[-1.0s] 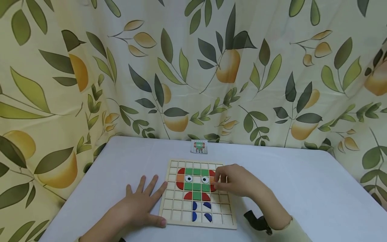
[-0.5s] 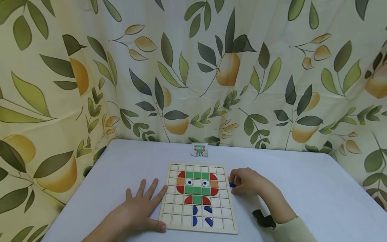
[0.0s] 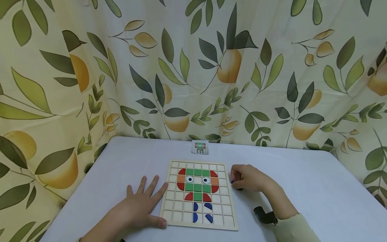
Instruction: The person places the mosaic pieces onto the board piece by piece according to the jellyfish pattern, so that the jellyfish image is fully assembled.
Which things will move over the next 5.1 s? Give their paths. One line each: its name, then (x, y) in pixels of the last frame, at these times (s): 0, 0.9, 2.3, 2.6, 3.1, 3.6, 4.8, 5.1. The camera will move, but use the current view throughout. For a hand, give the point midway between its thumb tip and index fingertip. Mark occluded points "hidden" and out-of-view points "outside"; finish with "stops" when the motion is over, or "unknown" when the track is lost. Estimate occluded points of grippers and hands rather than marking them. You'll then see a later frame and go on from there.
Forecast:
blue semicircle mosaic piece: (232, 182) (215, 178) hidden (185, 206) stops
blue semicircle mosaic piece: (240, 189) (240, 189) (240, 189) (240, 189) (240, 189) hidden (208, 191) (192, 206)
right hand: (239, 182) (219, 180) (190, 204) (191, 199) (229, 182) (240, 188) (214, 189) (198, 203)

